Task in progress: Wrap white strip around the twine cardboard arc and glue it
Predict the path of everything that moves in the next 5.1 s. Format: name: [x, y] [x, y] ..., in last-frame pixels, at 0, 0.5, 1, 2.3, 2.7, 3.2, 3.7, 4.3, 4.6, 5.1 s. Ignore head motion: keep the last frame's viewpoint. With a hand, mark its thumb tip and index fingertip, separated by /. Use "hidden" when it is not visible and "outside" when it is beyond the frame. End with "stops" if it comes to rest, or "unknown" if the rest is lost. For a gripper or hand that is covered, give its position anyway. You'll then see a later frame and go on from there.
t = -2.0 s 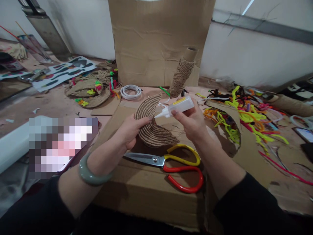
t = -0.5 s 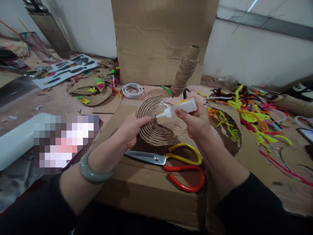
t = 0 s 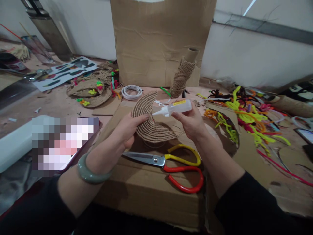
twine-covered cardboard crescent: [146, 125] [141, 121] [141, 121] [145, 130] stops
white glue bottle with yellow label: [176, 108] [168, 113] [177, 103] [164, 113] [156, 125] [154, 121] [151, 120] [150, 121] [148, 117] [142, 119]
left hand: [151, 116]/[152, 112] [148, 110]/[149, 103] [146, 110]/[148, 105] [151, 112]/[152, 100] [156, 122]/[165, 114] [156, 122]/[161, 116] [161, 123]/[158, 114] [158, 124]/[157, 116] [157, 118]/[156, 113] [142, 100]/[148, 108]
right hand: [170, 112]/[177, 103] [163, 119]/[167, 110] [179, 103]/[173, 102] [167, 117]/[157, 115] [159, 132]/[151, 129] [155, 129]/[157, 130] [169, 113]/[164, 112] [166, 114]/[163, 116] [171, 100]/[165, 105] [187, 170]/[169, 157]

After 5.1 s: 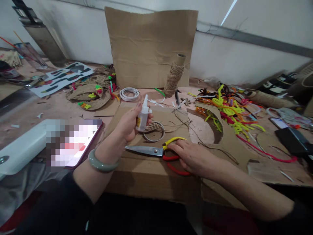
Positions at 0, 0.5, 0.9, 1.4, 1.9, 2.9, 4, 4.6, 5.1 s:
white glue bottle with yellow label: [143, 116] [135, 111] [146, 112] [144, 113] [145, 114] [145, 112] [132, 113] [153, 132] [158, 129]
scissors with red and yellow handles: [162, 152] [214, 116] [173, 116] [170, 118] [172, 120] [174, 116] [158, 146] stops
left hand: [142, 100]/[147, 107] [131, 93]/[140, 101] [155, 107]/[153, 110] [150, 108]/[150, 116] [151, 110]/[150, 118] [148, 107]/[150, 109] [132, 95]/[134, 97] [158, 112]/[161, 116] [162, 118]/[162, 112]
right hand: [184, 157]/[168, 148] [199, 131]/[201, 114] [167, 127]/[166, 112] [167, 130]/[164, 115] [169, 131]/[164, 116] [172, 122]/[169, 114] [167, 136]/[161, 132] [162, 126]/[157, 126] [165, 123]/[164, 126]

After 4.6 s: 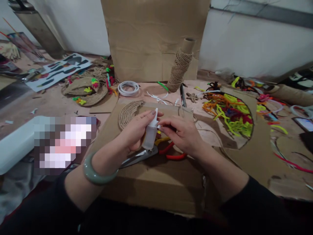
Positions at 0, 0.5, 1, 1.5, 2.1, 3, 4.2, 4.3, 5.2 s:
white glue bottle with yellow label: [151, 134] [156, 130] [157, 127] [150, 119] [154, 125] [149, 117] [118, 107] [120, 110] [136, 110]
scissors with red and yellow handles: [157, 150] [157, 150] [157, 150] [157, 150] [157, 150] [157, 149] [192, 101] [198, 94] [179, 121]
left hand: [157, 110]/[161, 115] [161, 118]/[162, 110] [164, 124]/[164, 115] [157, 118]/[156, 108] [163, 128]/[164, 122] [158, 117]/[160, 112] [114, 88]/[118, 93] [119, 90]/[122, 95] [139, 102]/[142, 105]
right hand: [162, 127]/[156, 127] [165, 123]/[164, 126] [165, 124]/[164, 123] [163, 129]/[161, 130] [175, 114]/[177, 126] [173, 130]/[170, 134] unknown

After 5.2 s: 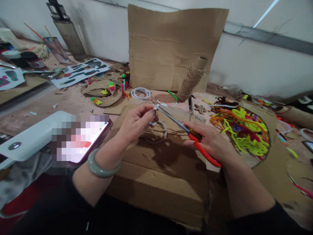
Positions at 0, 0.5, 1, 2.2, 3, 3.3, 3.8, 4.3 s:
white glue bottle with yellow label: [152, 116] [151, 116] hidden [139, 105] [169, 133] [167, 134] [173, 127] [172, 127]
scissors with red and yellow handles: [189, 131] [184, 132] [185, 133] hidden [168, 156] stops
left hand: [156, 110]/[157, 112] [156, 110]/[157, 114] [158, 116]/[158, 122] [146, 103]/[145, 101] [174, 131]/[168, 130] [169, 125]/[166, 125] [150, 108]/[148, 104] unknown

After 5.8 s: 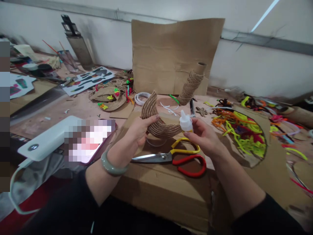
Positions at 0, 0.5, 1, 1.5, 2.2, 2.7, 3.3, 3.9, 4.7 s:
twine-covered cardboard crescent: [155, 124] [169, 130] [171, 132] [167, 132] [168, 136] [168, 138] [168, 139] [169, 140] [170, 140]
white glue bottle with yellow label: [186, 123] [193, 121] [199, 123] [199, 124] [195, 130] [195, 131] [196, 131] stops
left hand: [163, 116]/[163, 113] [168, 121]/[167, 118] [168, 121]/[164, 121] [166, 121]/[167, 119] [170, 124]/[168, 121] [171, 126]/[168, 123] [171, 126]/[168, 123] [172, 127]/[169, 125] [174, 128]/[172, 126]
right hand: [181, 133]/[182, 123] [194, 130]/[190, 119] [196, 131]/[198, 120] [197, 131]/[200, 121] [192, 135]/[195, 127] [190, 135]/[194, 128] [190, 137]/[195, 127] [190, 138]/[194, 128] [184, 140]/[189, 127]

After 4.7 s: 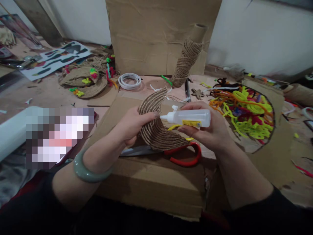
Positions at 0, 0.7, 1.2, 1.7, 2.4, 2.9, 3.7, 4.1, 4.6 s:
right hand: [174, 128]/[181, 112] [177, 130]/[180, 118] [177, 127]/[181, 116] [177, 127]/[181, 117] [176, 126]/[182, 115] [177, 125]/[182, 116] [177, 124]/[185, 114] stops

